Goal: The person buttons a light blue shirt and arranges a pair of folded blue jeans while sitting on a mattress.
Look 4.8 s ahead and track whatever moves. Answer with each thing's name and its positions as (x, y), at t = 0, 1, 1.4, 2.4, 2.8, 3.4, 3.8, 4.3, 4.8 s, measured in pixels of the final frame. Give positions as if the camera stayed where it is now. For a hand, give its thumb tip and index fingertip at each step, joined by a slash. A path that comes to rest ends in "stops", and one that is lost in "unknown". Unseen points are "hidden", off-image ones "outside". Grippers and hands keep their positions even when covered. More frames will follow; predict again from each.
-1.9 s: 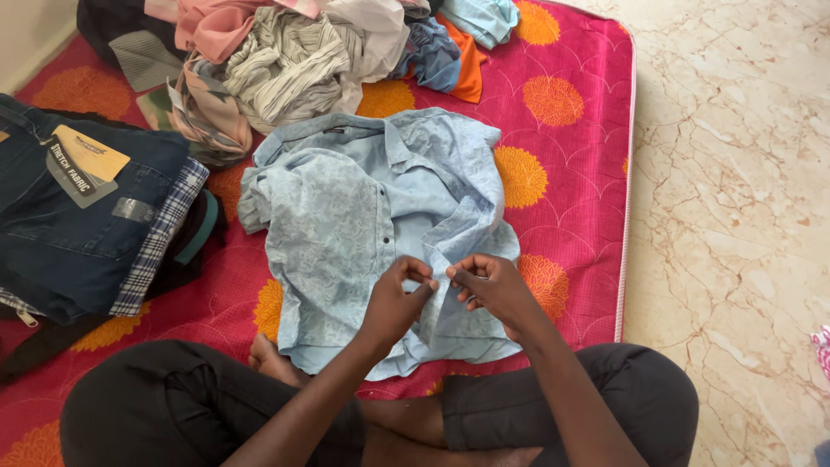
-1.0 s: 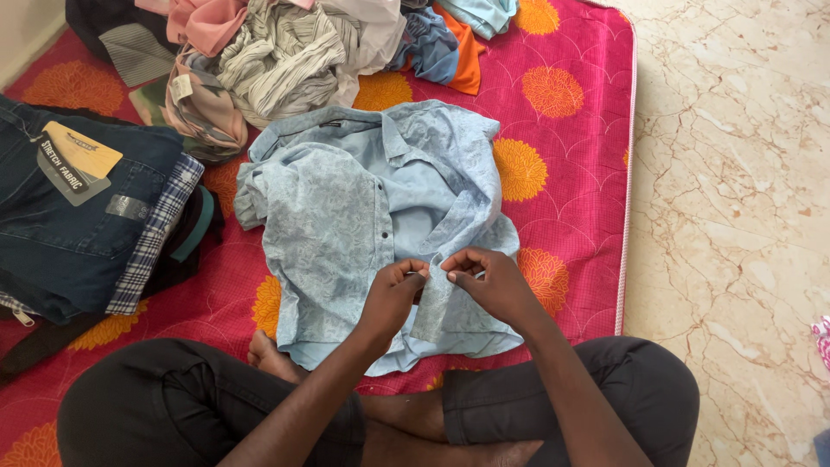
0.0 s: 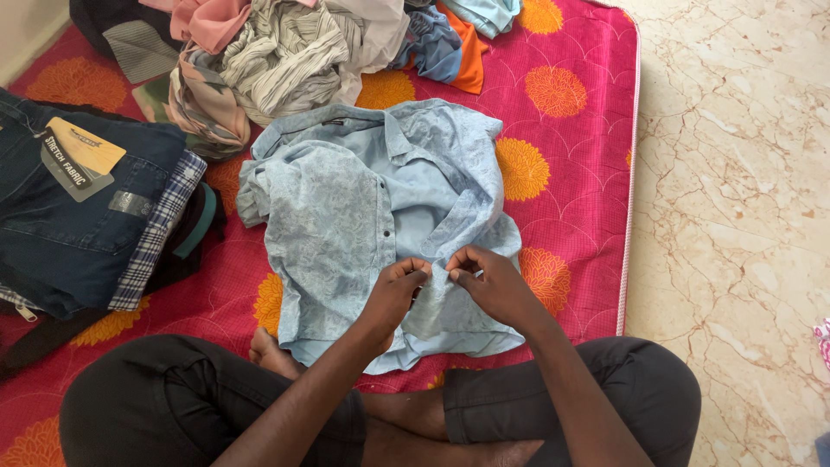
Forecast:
left hand: (427, 269)/(435, 280) (448, 314)/(451, 300) (454, 311)/(453, 300) (437, 270)/(440, 273) (435, 271)/(440, 274) (430, 266)/(436, 268) (410, 270)/(426, 264) (387, 289)/(378, 289) (384, 293)/(381, 293)
right hand: (451, 276)/(451, 273) (471, 255)/(466, 261) (491, 236)/(482, 240) (454, 262)/(446, 256) (448, 278)/(449, 270) (436, 276)/(445, 267) (446, 269)/(451, 264) (468, 269)/(466, 277) (456, 279)/(460, 289)

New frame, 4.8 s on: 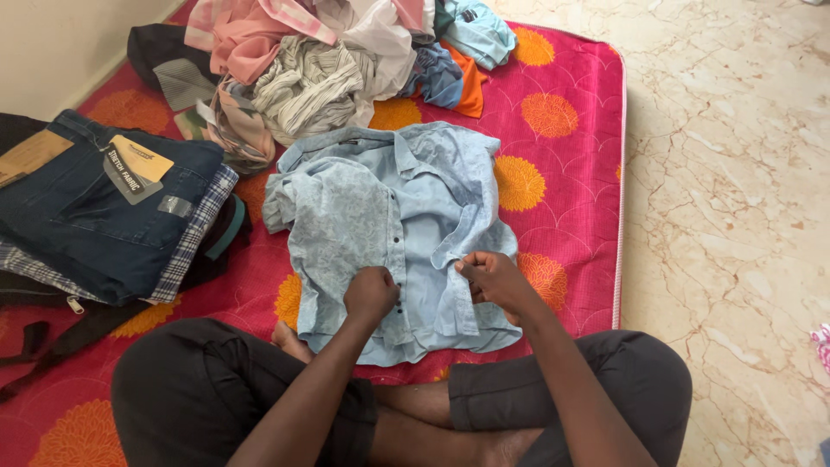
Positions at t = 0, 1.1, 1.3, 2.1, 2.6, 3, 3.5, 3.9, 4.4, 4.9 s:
light blue button-up shirt: (396, 239) (390, 220) stops
left hand: (394, 286)/(391, 287) (428, 251)/(422, 255) (428, 248)/(423, 253) (425, 274)/(422, 277) (436, 307)/(435, 309) (428, 256)/(430, 259) (425, 266)/(419, 271) (426, 263)/(421, 269) (425, 261)/(423, 264) (423, 259)/(422, 259)
right hand: (457, 265)/(461, 275) (441, 257)/(440, 255) (440, 258)/(437, 258) (453, 261)/(451, 275) (449, 256)/(443, 270) (441, 299)/(459, 314) (444, 266)/(445, 264) (438, 269)/(441, 260) (441, 265)/(436, 262) (441, 262)/(438, 260)

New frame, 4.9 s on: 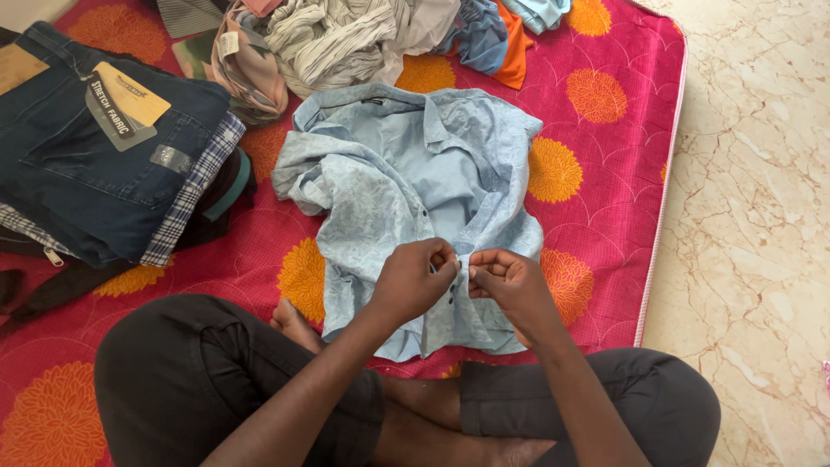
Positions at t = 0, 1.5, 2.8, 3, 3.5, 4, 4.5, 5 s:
left hand: (455, 265)/(451, 264) (455, 263)/(450, 267) (450, 267)/(442, 268) (447, 267)/(443, 274) (454, 284)/(449, 283) (425, 349)/(425, 335) (439, 337)/(443, 314) (434, 293)/(422, 285)
right hand: (473, 269)/(467, 265) (457, 273)/(464, 260) (457, 273)/(467, 270) (456, 278)/(464, 272) (481, 260)/(468, 269) (492, 302)/(481, 290) (463, 281)/(472, 265) (458, 292)/(467, 292)

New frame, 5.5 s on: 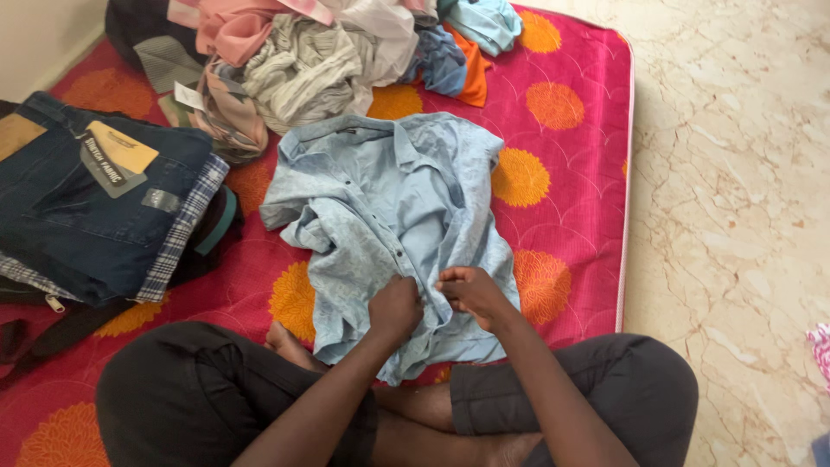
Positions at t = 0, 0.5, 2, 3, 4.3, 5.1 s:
left hand: (421, 301)/(412, 296) (430, 254)/(424, 249) (445, 246)/(442, 247) (441, 247)/(441, 255) (434, 249)/(436, 257) (440, 256)/(440, 259)
right hand: (437, 284)/(437, 282) (460, 259)/(455, 237) (454, 252)/(455, 232) (437, 255)/(442, 234) (437, 259)/(445, 239) (447, 259)/(448, 255)

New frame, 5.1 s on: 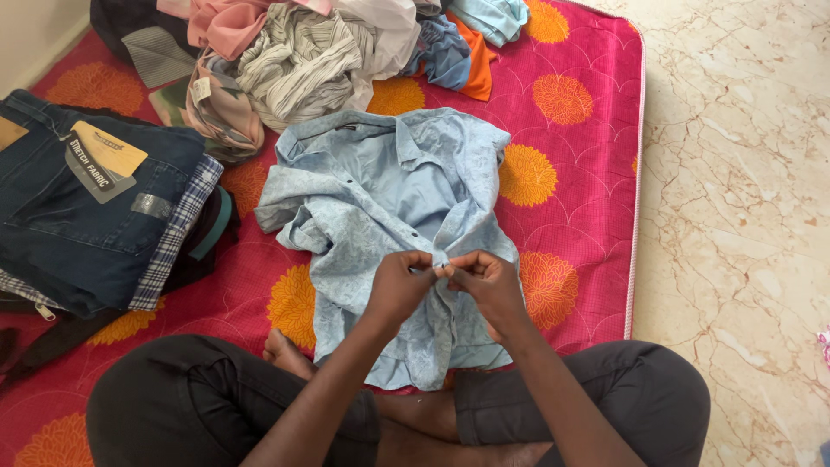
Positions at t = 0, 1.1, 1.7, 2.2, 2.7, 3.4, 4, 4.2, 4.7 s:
light blue button-up shirt: (399, 237) (399, 239) (398, 238) (400, 239) (400, 237) (396, 246) (494, 236) (485, 234) (498, 167)
left hand: (442, 267)/(442, 269) (447, 276)/(442, 279) (442, 276)/(440, 279) (441, 271)/(438, 283) (441, 269)/(437, 282) (403, 236)/(403, 236) (357, 184)/(341, 182) (348, 158)/(323, 154) (166, 11)/(174, 41)
right hand: (449, 270)/(450, 266) (449, 263)/(449, 269) (448, 263)/(448, 270) (450, 263)/(449, 268) (454, 261)/(448, 264) (433, 345)/(430, 324) (654, 233)/(651, 214) (612, 229)/(605, 204) (795, 215)/(789, 199)

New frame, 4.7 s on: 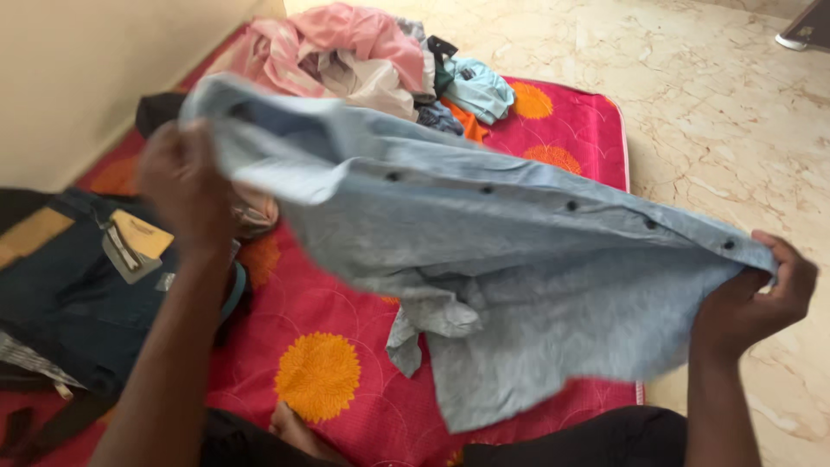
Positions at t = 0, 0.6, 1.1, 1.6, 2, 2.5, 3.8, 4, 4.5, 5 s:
light blue button-up shirt: (480, 240) (423, 303) (421, 305) (425, 314) (416, 309) (418, 310) (415, 312) (402, 310) (389, 299) (393, 294)
left hand: (197, 132)/(201, 151) (359, 333)/(328, 322) (313, 347)/(300, 344) (323, 296)/(319, 301) (277, 340)/(260, 347) (322, 350)/(296, 297) (298, 308)/(295, 300) (264, 278)/(248, 264) (245, 237)/(237, 238) (264, 250)/(248, 247)
right hand: (757, 269)/(748, 255) (543, 335)/(546, 300) (540, 360)/(542, 335) (520, 370)/(524, 350) (524, 380)/(525, 361) (516, 354)/(512, 343) (491, 374)/(494, 339) (527, 355)/(525, 344) (516, 367)/(518, 347) (569, 306)/(561, 299)

